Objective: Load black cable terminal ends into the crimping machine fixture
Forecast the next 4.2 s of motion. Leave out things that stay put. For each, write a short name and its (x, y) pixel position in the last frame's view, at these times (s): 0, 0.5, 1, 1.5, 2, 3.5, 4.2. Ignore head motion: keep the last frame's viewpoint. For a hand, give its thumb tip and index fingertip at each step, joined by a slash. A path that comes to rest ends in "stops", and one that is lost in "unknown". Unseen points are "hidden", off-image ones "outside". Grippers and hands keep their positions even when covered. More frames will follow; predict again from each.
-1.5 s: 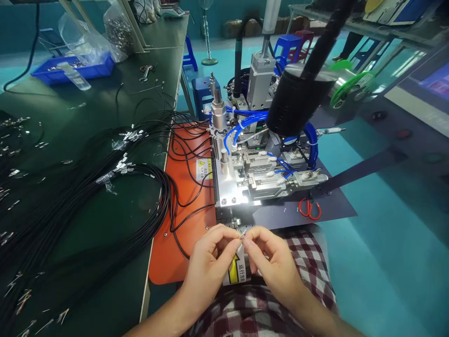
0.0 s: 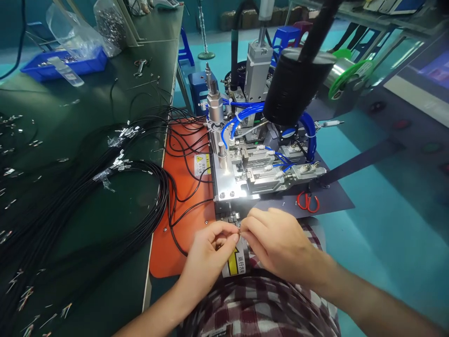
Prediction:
left hand: (242, 236)/(241, 237) (243, 239)/(241, 242) (238, 227)/(235, 237) (235, 226)/(232, 235) (237, 227)/(233, 236) (239, 227)/(233, 232) (235, 226)/(230, 233)
right hand: (245, 231)/(246, 240) (243, 231)/(248, 239) (241, 230)/(242, 232) (235, 228)/(241, 235) (240, 227)/(242, 233) (240, 229)/(243, 236) (236, 227)/(240, 234)

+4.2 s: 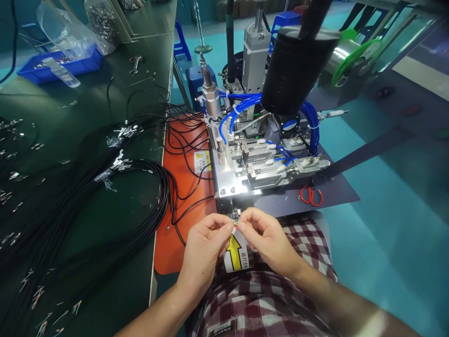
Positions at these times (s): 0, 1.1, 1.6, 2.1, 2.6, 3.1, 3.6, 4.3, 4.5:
right hand: (237, 223)/(242, 230) (238, 223)/(242, 231) (238, 222)/(242, 228) (238, 223)/(241, 229) (243, 225)/(241, 224) (241, 223)/(239, 220) (238, 223)/(242, 229) (240, 224)/(244, 236) (247, 227)/(246, 238)

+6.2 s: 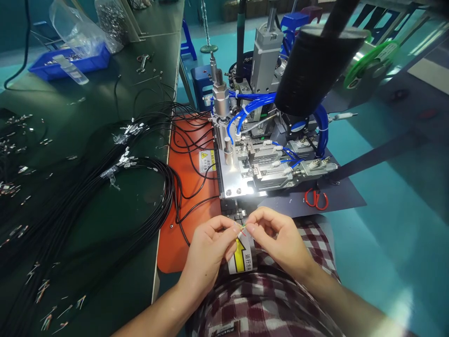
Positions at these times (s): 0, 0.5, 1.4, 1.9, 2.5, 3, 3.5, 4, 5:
right hand: (247, 225)/(249, 231) (250, 225)/(250, 230) (253, 232)/(247, 230) (245, 232)/(248, 237) (248, 224)/(252, 234) (245, 227)/(249, 233) (245, 226)/(249, 234) (252, 226)/(251, 229) (252, 232)/(249, 239)

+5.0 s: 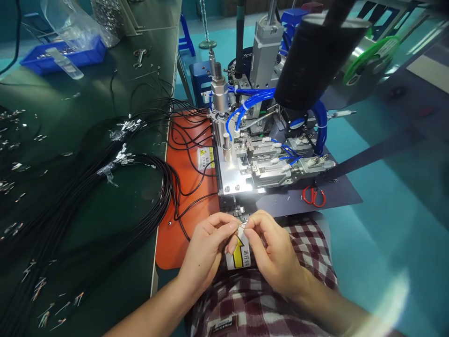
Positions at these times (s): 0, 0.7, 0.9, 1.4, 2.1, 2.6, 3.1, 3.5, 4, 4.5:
black cable with stripped wire end: (241, 226) (247, 235) (247, 236) (248, 237) (241, 222) (242, 225) (240, 222) (242, 222) (246, 225) (242, 209)
left hand: (240, 222)/(239, 229) (247, 232)/(246, 235) (247, 235)/(247, 238) (248, 240)/(251, 239) (242, 218)/(239, 226) (245, 223)/(240, 232) (242, 222)/(238, 231) (243, 225)/(239, 228) (246, 225)/(245, 234) (238, 211)/(241, 214)
right hand: (250, 228)/(248, 236) (249, 234)/(257, 238) (251, 238)/(261, 238) (255, 231)/(259, 239) (248, 222)/(250, 231) (247, 222)/(249, 232) (242, 224)/(240, 224) (245, 222)/(248, 232) (252, 226)/(255, 237) (245, 207)/(249, 216)

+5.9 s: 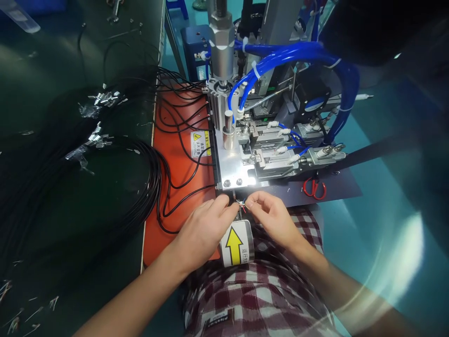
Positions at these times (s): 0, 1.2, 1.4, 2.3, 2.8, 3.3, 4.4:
right hand: (244, 201)/(249, 209) (245, 200)/(250, 210) (244, 201)/(248, 209) (246, 200)/(247, 206) (244, 200)/(247, 207) (248, 200)/(245, 201) (247, 200)/(247, 206)

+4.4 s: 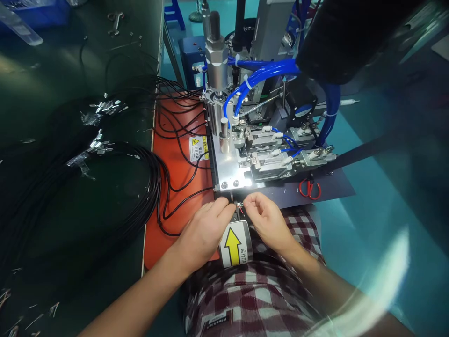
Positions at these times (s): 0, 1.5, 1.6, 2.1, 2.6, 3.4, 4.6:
right hand: (244, 201)/(245, 208) (246, 203)/(245, 207) (245, 203)/(245, 207) (243, 203)/(247, 210) (241, 209)/(244, 219) (244, 198)/(243, 208) (243, 198)/(244, 208)

